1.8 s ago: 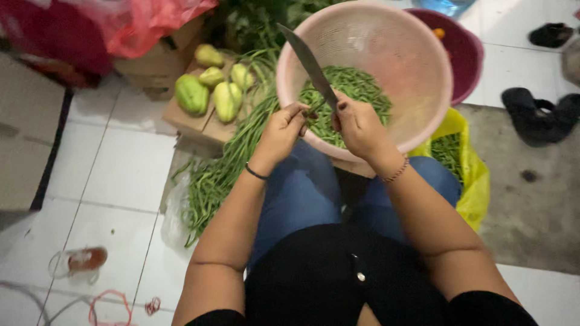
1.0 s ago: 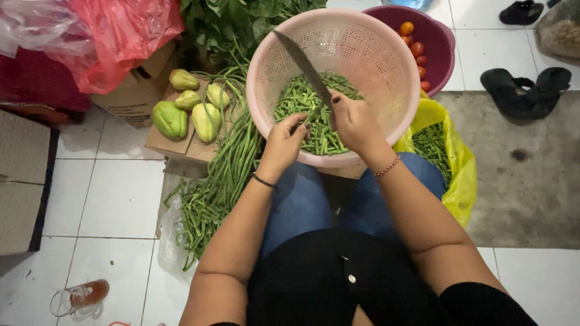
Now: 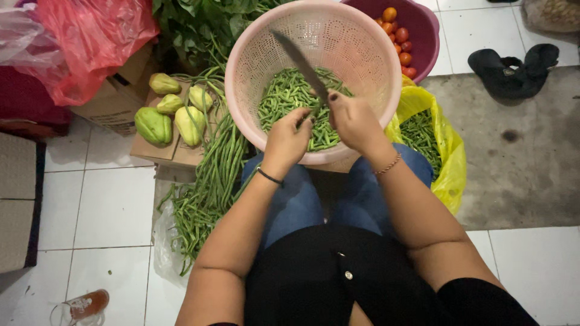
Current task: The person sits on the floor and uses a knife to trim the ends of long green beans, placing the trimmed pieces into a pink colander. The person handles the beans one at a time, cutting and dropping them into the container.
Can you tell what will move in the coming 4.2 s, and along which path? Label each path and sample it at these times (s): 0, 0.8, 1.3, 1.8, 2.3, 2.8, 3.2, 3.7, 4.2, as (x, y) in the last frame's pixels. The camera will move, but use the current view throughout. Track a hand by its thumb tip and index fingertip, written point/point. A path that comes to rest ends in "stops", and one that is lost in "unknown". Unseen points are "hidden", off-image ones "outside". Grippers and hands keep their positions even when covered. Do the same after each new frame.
large kitchen knife: (310, 75) (338, 61) (313, 74) (312, 76) (306, 80) (327, 61) (340, 59) (313, 68) (302, 82)
small bunch of long green beans: (305, 117) (306, 116) (312, 117) (314, 119) (312, 116) (313, 126) (308, 122) (317, 127) (311, 119)
left hand: (310, 119)/(309, 109) (310, 122)/(312, 115) (320, 118)/(320, 108) (324, 120)/(318, 111) (318, 118)/(318, 110) (309, 135)/(314, 126) (302, 133)/(304, 126) (316, 133)/(320, 123) (317, 122)/(317, 115)
right hand: (334, 92)/(328, 105) (333, 90)/(329, 93) (334, 94)/(328, 98) (334, 95)/(327, 103) (329, 101)/(322, 100) (347, 84)/(346, 87) (358, 78)/(347, 88) (336, 89)/(332, 94) (327, 102)/(318, 102)

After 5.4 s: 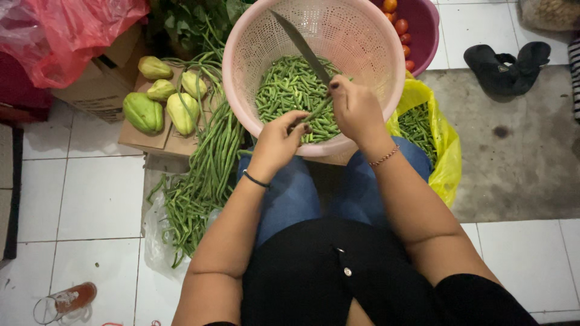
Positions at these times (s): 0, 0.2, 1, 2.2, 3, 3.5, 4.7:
large kitchen knife: (311, 58) (314, 56) (308, 66) (320, 58) (305, 76) (324, 58) (309, 76)
right hand: (334, 85)/(330, 90) (337, 78)/(332, 83) (332, 89)/(327, 92) (342, 78)/(334, 95) (332, 98)/(321, 102) (347, 84)/(337, 89) (335, 96)/(331, 101)

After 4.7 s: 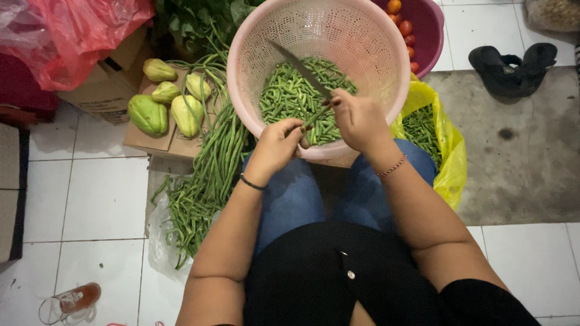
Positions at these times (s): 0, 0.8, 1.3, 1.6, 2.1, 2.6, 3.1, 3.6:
large kitchen knife: (310, 78) (298, 82) (315, 59) (292, 91) (295, 95) (312, 116) (312, 80) (365, 87)
small bunch of long green beans: (313, 119) (314, 113) (316, 115) (311, 117) (303, 119) (312, 121) (295, 146) hidden
left hand: (300, 130)/(308, 128) (307, 121)/(313, 119) (309, 126)/(315, 126) (311, 121)/(315, 120) (311, 120)/(308, 114) (317, 118)/(317, 115) (307, 146)/(306, 141) (203, 194)/(192, 184)
right hand: (336, 98)/(332, 102) (324, 102)/(321, 103) (338, 86)/(332, 82) (327, 110)/(315, 94) (328, 114)/(314, 92) (325, 118)/(316, 108) (333, 100)/(335, 106) (377, 107)/(384, 94)

